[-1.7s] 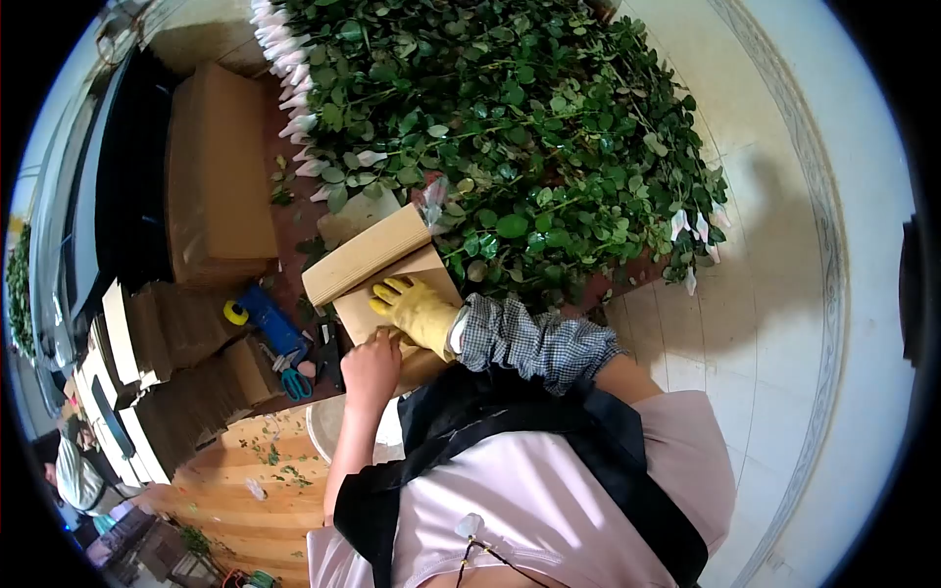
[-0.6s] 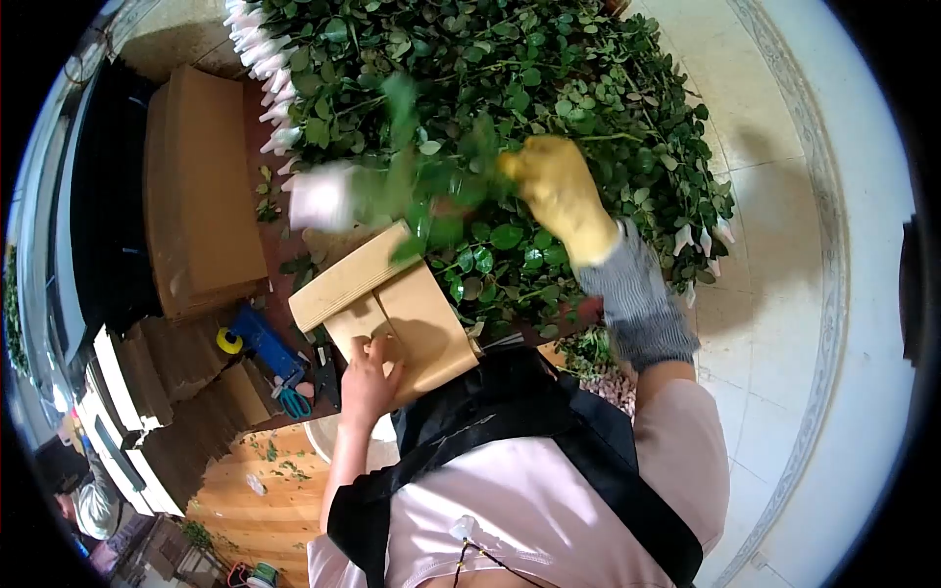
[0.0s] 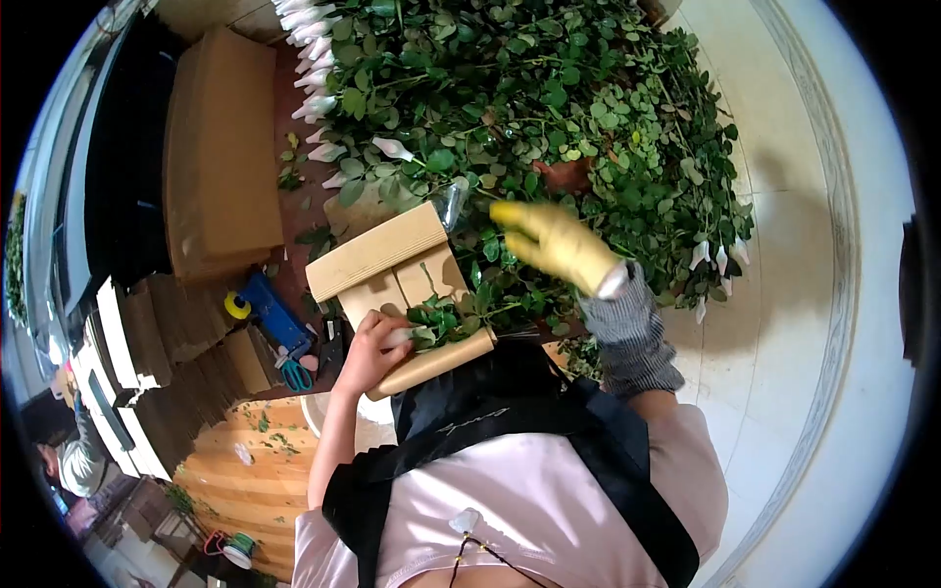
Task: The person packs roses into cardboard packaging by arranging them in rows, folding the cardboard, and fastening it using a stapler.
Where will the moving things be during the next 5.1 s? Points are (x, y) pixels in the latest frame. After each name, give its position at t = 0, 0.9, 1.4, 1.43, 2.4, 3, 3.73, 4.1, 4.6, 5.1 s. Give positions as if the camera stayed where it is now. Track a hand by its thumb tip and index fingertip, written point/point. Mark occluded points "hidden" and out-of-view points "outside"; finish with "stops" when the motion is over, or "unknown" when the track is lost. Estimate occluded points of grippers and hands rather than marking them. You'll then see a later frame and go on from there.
long-stemmed pink rose: (482, 188) (474, 305) (468, 301) stops
long-stemmed pink rose: hidden hidden hidden hidden (438, 99) (461, 159) (507, 128) (496, 100) stops
long-stemmed pink rose: hidden hidden hidden hidden hidden hidden hidden (514, 263) (535, 305) (503, 71)
left hand: (408, 347)/(405, 326) (393, 337)/(393, 315) (409, 356)/(399, 318) (409, 355)/(399, 318) (409, 349)/(395, 315) stops
right hand: (506, 245)/(499, 211) (508, 313)/(484, 306) (473, 143)/(464, 110) (469, 134)/(460, 104) (466, 109)/(457, 103) (497, 175)/(488, 172) (573, 154)/(576, 130) (521, 281)/(524, 258) (578, 303)/(568, 281) (554, 64)/(552, 32)

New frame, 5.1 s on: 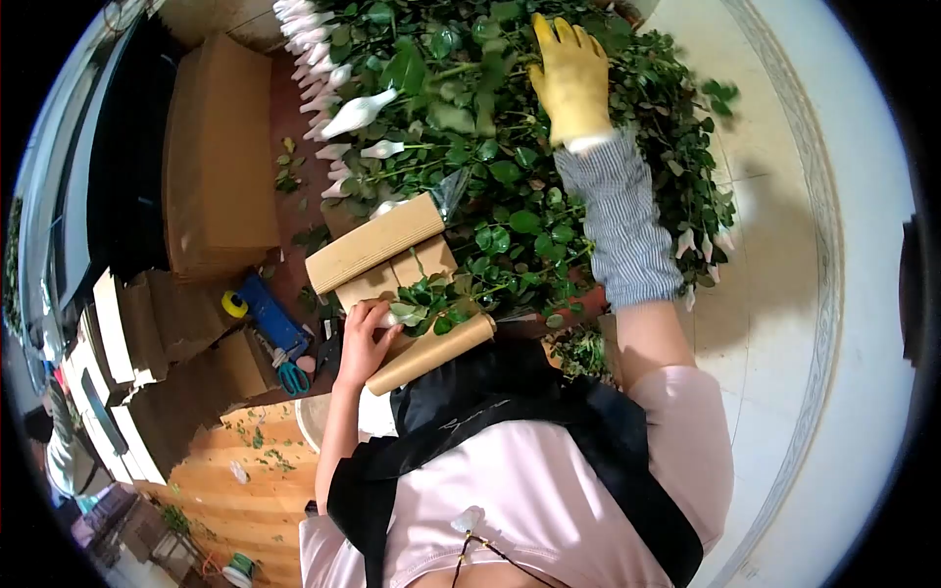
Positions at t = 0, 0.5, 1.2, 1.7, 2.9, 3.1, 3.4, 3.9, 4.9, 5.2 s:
long-stemmed pink rose: (493, 71) (475, 130) (472, 273) (465, 262) (461, 292) stops
long-stemmed pink rose: hidden hidden hidden hidden (470, 175) (473, 184) (478, 202) (459, 282) stops
left hand: (397, 329)/(387, 305) (397, 330)/(388, 305) (396, 332)/(389, 309) (394, 335)/(388, 314) (398, 345)/(389, 309) (397, 349)/(392, 312) (396, 346)/(389, 310) (385, 340)/(386, 314) (390, 334)/(386, 314) (390, 332)/(380, 307)
right hand: (539, 62)/(537, 33) (508, 140)/(500, 120) (496, 264)/(496, 265) (504, 267)/(507, 265) (498, 240)/(493, 211) (491, 218)/(495, 199) (521, 218)/(511, 211) (478, 283)/(474, 276) (451, 100)/(448, 94) (487, 122)/(482, 102)

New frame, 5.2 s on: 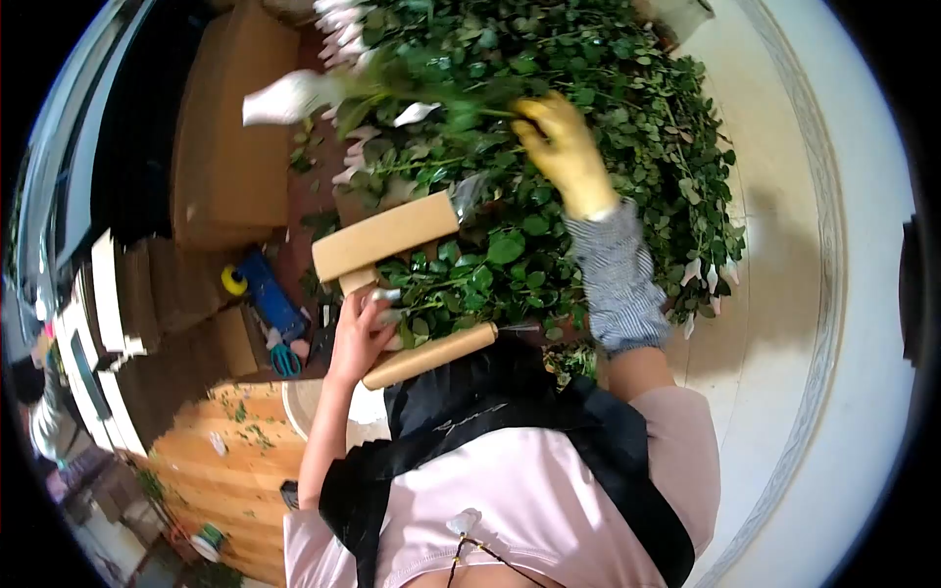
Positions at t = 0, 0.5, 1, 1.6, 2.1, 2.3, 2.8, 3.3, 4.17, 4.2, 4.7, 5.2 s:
long-stemmed pink rose: (453, 320) (453, 320) (453, 320) (453, 320) (453, 320) (453, 320) (412, 332) (422, 325) (409, 332) stops
long-stemmed pink rose: (463, 298) (463, 298) (463, 298) (463, 298) (463, 298) (463, 298) (463, 298) (463, 298) (463, 298) (412, 283) stops
long-stemmed pink rose: (456, 103) (475, 266) (409, 262) stops
long-stemmed pink rose: hidden hidden hidden (553, 66) (453, 272) (457, 274) (427, 268) stops
white mesh bud sleeves: hidden hidden hidden hidden hidden hidden (380, 338) (372, 338) (312, 341) (319, 337) (364, 296) (363, 297)
left hand: (390, 327)/(383, 301) (387, 327)/(374, 293) (387, 325)/(377, 289) (394, 323)/(376, 291) (395, 320)/(374, 291) (395, 322)/(378, 292) (373, 340)/(371, 346) (352, 339)/(345, 357) (299, 333)/(304, 341) (310, 329)/(313, 336) (369, 305)/(364, 305) (364, 310)/(355, 312)
right hand: (517, 128)/(515, 107) (526, 261)/(519, 260) (504, 169)/(496, 147) (587, 96)/(590, 76) (534, 274)/(513, 258) (522, 279)/(514, 263) (418, 344)/(401, 322) (422, 327)/(424, 316) (403, 319)/(385, 304) (398, 318)/(378, 303) (404, 297)/(417, 293) (404, 298)/(414, 289)

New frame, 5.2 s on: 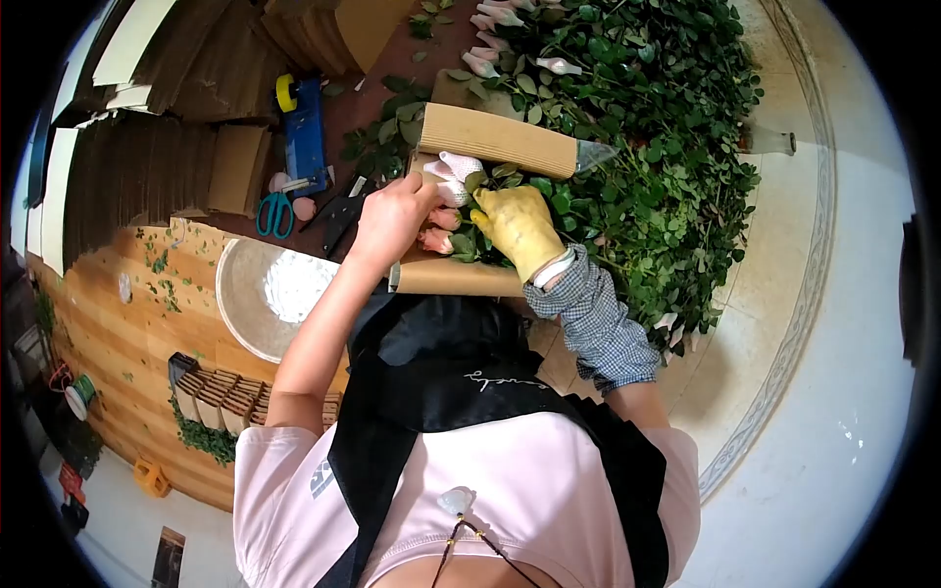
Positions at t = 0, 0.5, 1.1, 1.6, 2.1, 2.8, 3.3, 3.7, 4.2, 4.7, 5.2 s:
long-stemmed pink rose: (466, 248) (466, 248) (466, 248) (466, 248) (466, 248) (466, 248) (449, 252) (428, 248) (449, 251) (472, 255) (472, 255)
long-stemmed pink rose: (463, 220) (463, 220) (463, 220) (463, 220) (463, 220) (463, 220) (454, 224) (450, 226) (437, 225) (464, 236) (464, 236)
long-stemmed pink rose: (478, 201) (481, 203) (479, 198) (477, 197) (477, 197) (477, 197) (477, 197) (467, 202) (463, 208) (451, 210) (451, 210)
long-stemmed pink rose: (544, 219) (544, 219) (469, 189) (471, 189) (473, 188) (473, 188) (473, 188) (462, 194) (462, 200) hidden hidden
long-stemmed pink rose: (509, 181) (509, 181) (509, 181) (511, 179) (503, 179) (502, 175) (502, 175) (502, 175) (502, 175) (490, 184) (459, 196)
long-stemmed pink rose: (535, 190) (535, 190) (535, 190) (532, 183) (527, 185) (525, 181) (525, 181) (525, 181) (525, 181) (508, 182) (482, 193)
white mesh bud sleeves: (441, 188) (398, 192) (347, 198) (440, 175) (389, 229) (260, 307) hidden hidden hidden hidden hidden
left hand: (433, 201)/(423, 199) (372, 180)/(361, 193) (337, 183)/(336, 191) (442, 177)/(439, 167) (381, 196)/(380, 196) (270, 295)/(240, 282) (468, 273)/(448, 264) (457, 258)/(446, 246) (462, 243)/(453, 232) (452, 189)/(437, 162) (438, 191)/(422, 171)
right hand: (476, 212)/(488, 208) (484, 209)/(490, 219) (480, 209)/(491, 213) (497, 197)/(496, 206) (487, 191)/(493, 195) (501, 219)/(501, 197) (454, 232)/(465, 225) (463, 206)/(471, 199) (473, 204)/(485, 196) (466, 208)/(480, 192) (464, 192)/(456, 164)

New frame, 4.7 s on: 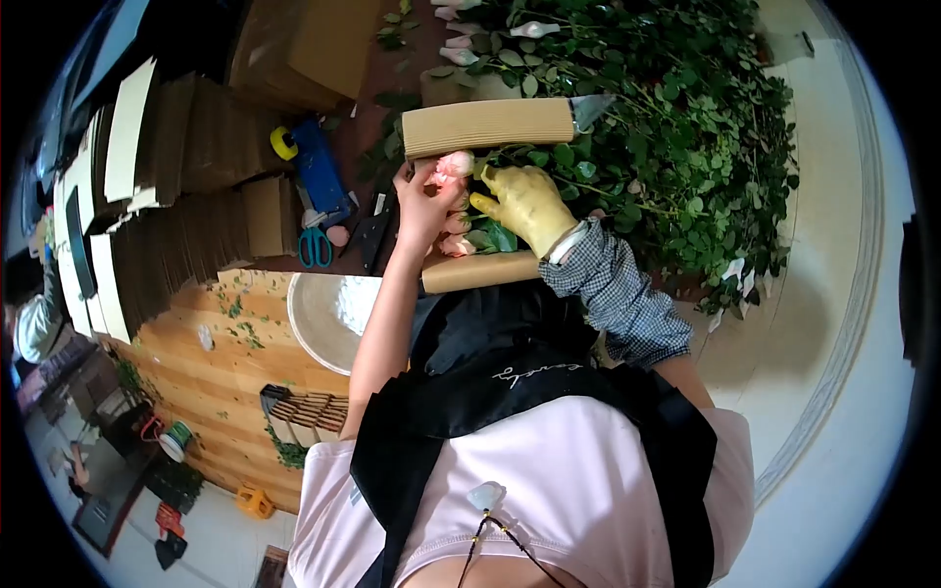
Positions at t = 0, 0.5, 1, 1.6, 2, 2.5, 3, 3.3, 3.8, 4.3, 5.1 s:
corrugated cardboard wrap: (487, 141) (487, 141) (494, 263) (484, 209) (492, 201) (487, 192) (493, 187) (495, 179) stops
small cardboard divider: hidden (269, 218) (269, 218) (269, 218) (269, 205) (418, 244) (448, 200) (458, 206) (462, 198) (470, 187) (471, 183)
long-stemmed pink rose: (494, 169) (471, 188) (497, 183) hidden hidden hidden hidden hidden hidden hidden hidden
long-stemmed pink rose: (515, 162) (494, 179) (521, 172) hidden hidden hidden hidden hidden hidden hidden hidden
long-stemmed pink rose: hidden hidden hidden hidden hidden hidden hidden hidden outside (593, 235) (579, 242)
left hand: (461, 184)/(441, 162) (450, 189)/(433, 174) (455, 193)/(439, 176) (369, 204)/(389, 198) (280, 222)/(259, 206) (395, 227)/(401, 233) (471, 227)/(442, 223) (483, 271)/(477, 239) (489, 278)/(483, 229) (484, 258)/(484, 240) (486, 255)/(472, 232)
right hand: (476, 200)/(487, 180) (468, 185)/(452, 161) (523, 291)/(501, 268) (474, 230)/(452, 167) (481, 215)/(458, 159) (474, 199)/(461, 174) (479, 227)/(471, 185) (552, 191)/(519, 147) (655, 6)/(652, 1) (610, 239)/(608, 227) (626, 14)/outside

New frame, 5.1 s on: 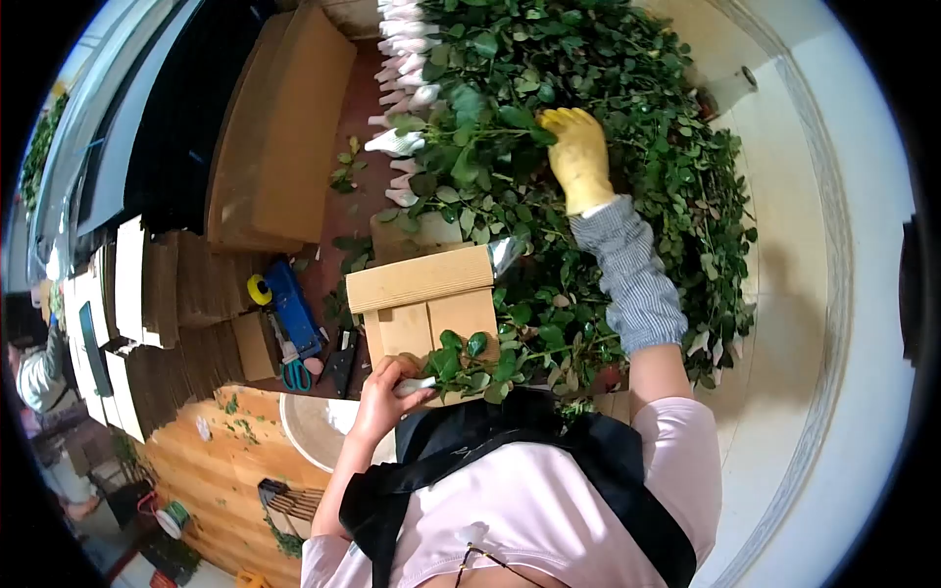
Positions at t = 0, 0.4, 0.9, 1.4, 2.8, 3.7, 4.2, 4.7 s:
long-stemmed pink rose: (507, 132) (546, 202) (502, 343) (511, 348) (495, 357) stops
long-stemmed pink rose: hidden hidden hidden hidden hidden (510, 281) (510, 318) (506, 313)
left hand: (427, 391)/(413, 374) (423, 394)/(420, 379) (419, 393)/(415, 375) (426, 393)/(426, 359) (419, 372)/(414, 359) (423, 373)/(403, 338) stops
right hand: (541, 133)/(536, 116) (589, 210)/(588, 191) (541, 341)/(534, 333) (540, 349)/(532, 338) (541, 323)/(523, 309) (584, 275)/(568, 258) (556, 324)/(556, 318) (553, 229)/(559, 216)

